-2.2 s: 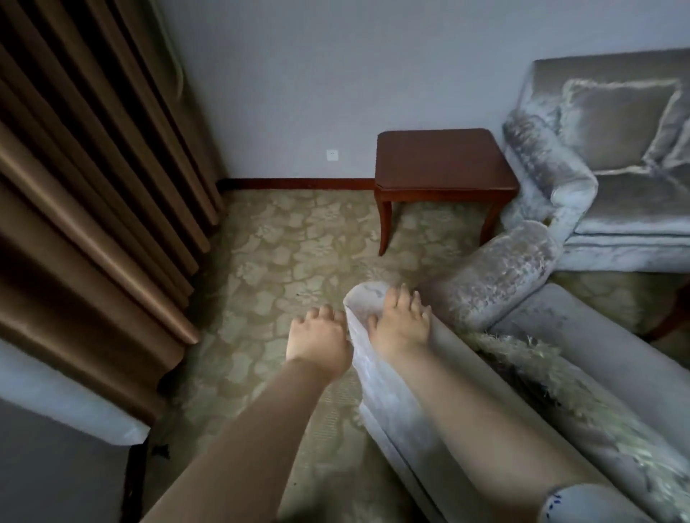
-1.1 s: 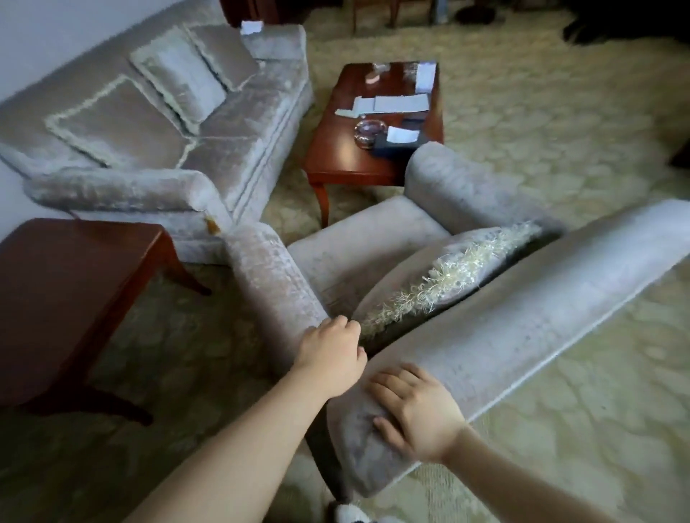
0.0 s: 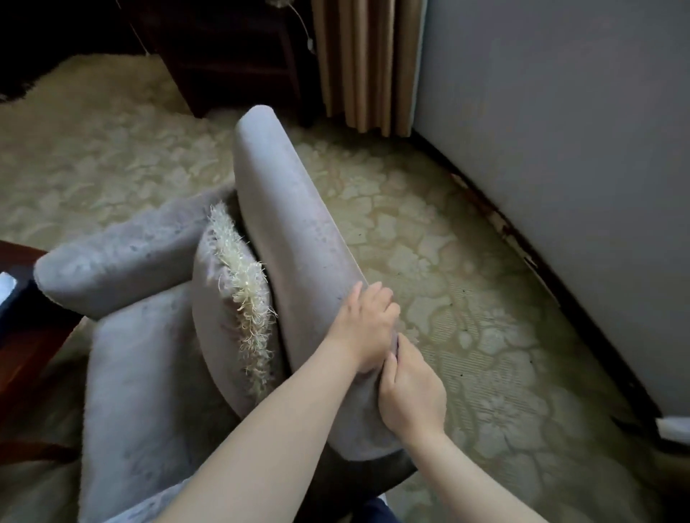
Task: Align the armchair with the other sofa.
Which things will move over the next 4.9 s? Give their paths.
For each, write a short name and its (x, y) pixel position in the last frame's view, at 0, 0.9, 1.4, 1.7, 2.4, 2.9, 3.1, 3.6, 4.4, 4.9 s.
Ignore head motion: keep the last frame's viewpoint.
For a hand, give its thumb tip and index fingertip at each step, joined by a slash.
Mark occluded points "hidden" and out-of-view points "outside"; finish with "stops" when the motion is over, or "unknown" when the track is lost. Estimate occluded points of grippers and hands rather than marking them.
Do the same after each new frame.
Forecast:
grey velvet armchair: (221, 313) (267, 275) (244, 324) (261, 304) (262, 319) (223, 354) (238, 335) (251, 332) (227, 371) (244, 371)
left hand: (392, 319)/(390, 307) (410, 326)/(392, 325) (394, 364)/(385, 359) (399, 365)/(384, 365) (402, 365)/(391, 360) (385, 437)/(376, 417) (390, 428)/(374, 423) (403, 430)/(378, 428) (365, 511)/(350, 497) (369, 511)/(361, 492)
right hand: (389, 351)/(390, 335) (399, 345)/(417, 358) (389, 386)/(406, 397) (404, 389)/(415, 400) (408, 380)/(412, 390) (391, 467)/(396, 469) (399, 453)/(403, 465) (409, 446)/(412, 460) outside outside

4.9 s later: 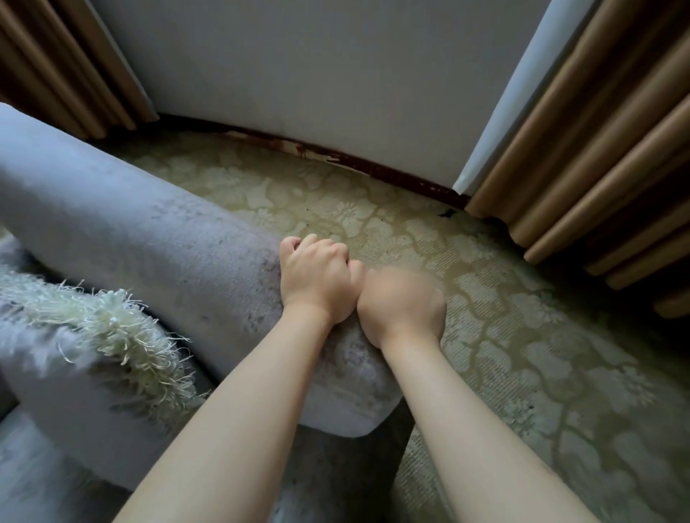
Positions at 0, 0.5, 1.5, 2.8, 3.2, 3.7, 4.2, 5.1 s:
grey velvet armchair: (162, 324) (127, 420) (160, 404) (153, 437) (162, 453) outside (135, 521) outside
left hand: (354, 256)/(341, 274) (378, 327)/(360, 332) (377, 317)/(362, 332) (407, 392)/(394, 410) (410, 391)/(392, 402) (429, 479)/(401, 457) (432, 479)/(411, 491) outside/(411, 505)
right hand: (371, 267)/(380, 283) (402, 343)/(407, 353) (395, 335)/(400, 345) (438, 411)/(444, 422) (438, 410)/(443, 419) (466, 518)/(461, 500) (465, 502)/(469, 508) outside

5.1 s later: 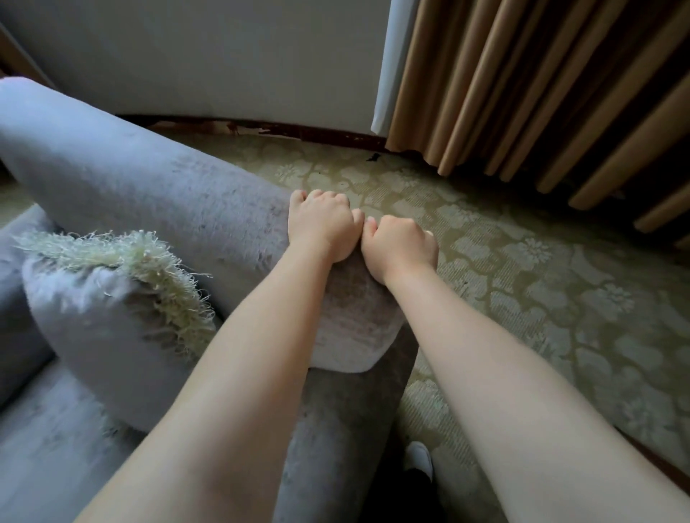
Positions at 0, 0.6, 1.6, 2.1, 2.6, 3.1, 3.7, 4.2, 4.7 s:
grey velvet armchair: (167, 302) (194, 220) (165, 369) (171, 322) (165, 405) (159, 422) (142, 413) outside outside
left hand: (353, 204)/(339, 215) (366, 217)/(356, 233) (385, 257)/(368, 268) (385, 252)/(372, 272) (388, 258)/(372, 268) (398, 284)/(381, 294) (401, 287)/(387, 284) (276, 406)/(242, 398) outside
right hand: (374, 213)/(381, 234) (385, 233)/(393, 251) (404, 271)/(414, 286) (406, 269)/(413, 285) (406, 271)/(412, 283) (416, 299)/(424, 308) (407, 305)/(410, 306) (299, 413)/(275, 389) outside

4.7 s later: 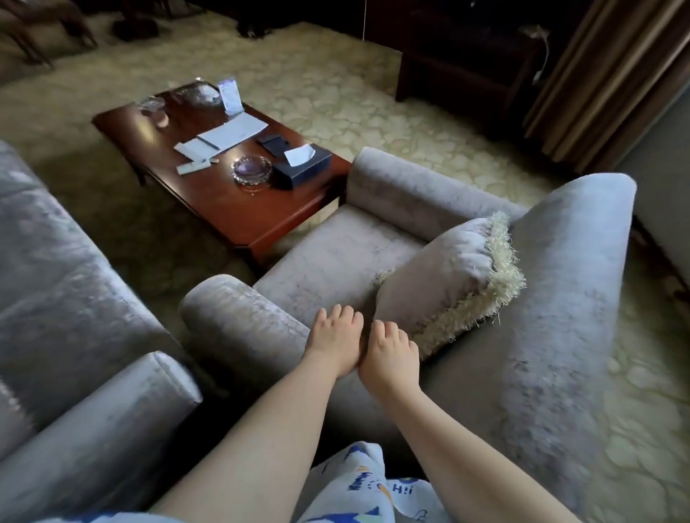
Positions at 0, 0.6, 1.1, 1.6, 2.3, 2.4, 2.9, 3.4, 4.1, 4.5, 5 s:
grey velvet armchair: (420, 302) (420, 302) (420, 302) (493, 297) (475, 299) (471, 297) (406, 300) (406, 300) (406, 300) (301, 278) (298, 303)
left hand: (353, 326)/(356, 321) (456, 311)/(461, 299) (593, 493)/(581, 478) (600, 492)/(575, 466) (556, 500)/(540, 479) (556, 499)/(539, 478) (544, 471)/(562, 457) (320, 325)/(317, 321) (216, 277)/(201, 271) (207, 261)/(204, 272) (201, 276)/(200, 286)
right hand: (371, 349)/(373, 335) (455, 318)/(477, 323) (594, 513)/(583, 518) (597, 522)/(581, 515) outside outside (554, 476)/(560, 477) (330, 327)/(335, 325) (224, 272)/(225, 275) (215, 267)/(215, 270) (208, 283)/(209, 284)

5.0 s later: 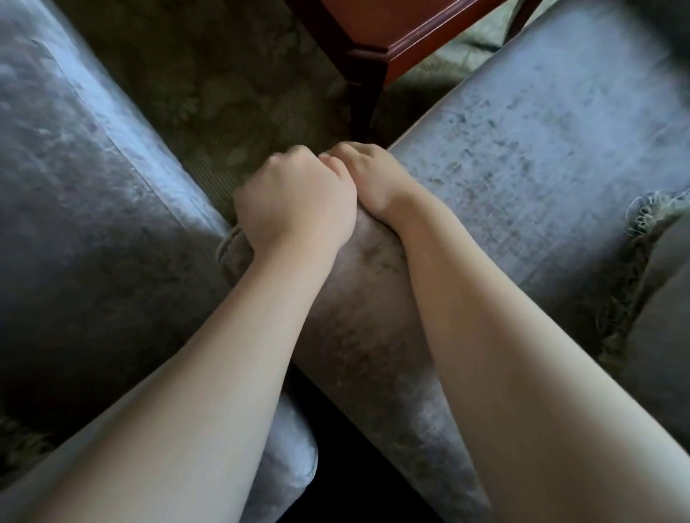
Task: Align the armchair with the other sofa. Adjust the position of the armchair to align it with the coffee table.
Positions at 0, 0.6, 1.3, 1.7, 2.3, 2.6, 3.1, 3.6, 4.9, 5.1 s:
grey velvet armchair: (561, 270) (633, 337) (637, 329) (659, 391) (663, 402) (620, 414) outside (667, 379) hidden hidden
left hand: (317, 143)/(304, 169) (322, 181)/(292, 181) outside outside outside outside (621, 514)/(588, 432) (531, 450)/(455, 410) unknown
right hand: (322, 160)/(318, 159) (343, 184)/(331, 170) outside outside outside outside outside outside/(590, 493) unknown

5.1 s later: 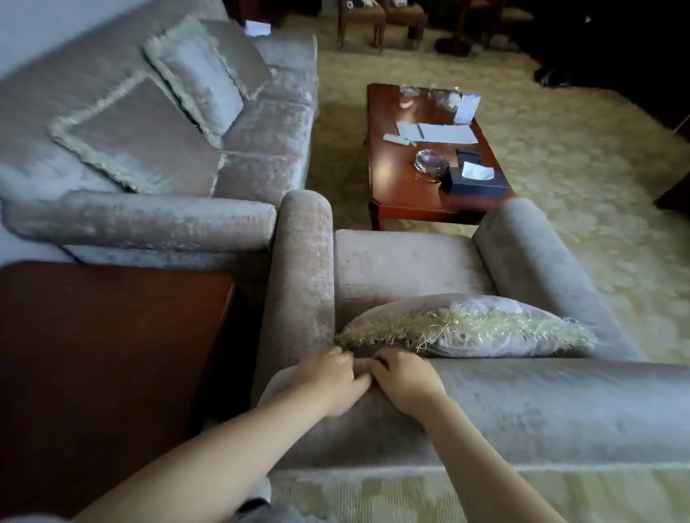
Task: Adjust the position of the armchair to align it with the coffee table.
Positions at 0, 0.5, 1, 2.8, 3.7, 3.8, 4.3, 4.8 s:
grey velvet armchair: (442, 334) (461, 330) (504, 340) (550, 367) (430, 325) (434, 333) (466, 376) (531, 420)
left hand: (368, 368)/(346, 366) (315, 380)/(265, 390) (429, 372)/(393, 356) (572, 396)/(526, 381) (263, 389)/(278, 411) (262, 398)/(279, 417) (244, 487)/(248, 490) (256, 475)/(231, 474)
right hand: (369, 359)/(378, 373) (376, 386)/(376, 366) (591, 360)/(588, 362) (609, 371)/(610, 371) (241, 392)/(257, 407) (241, 396)/(258, 413) (238, 472)/(238, 476) (306, 474)/(309, 447)

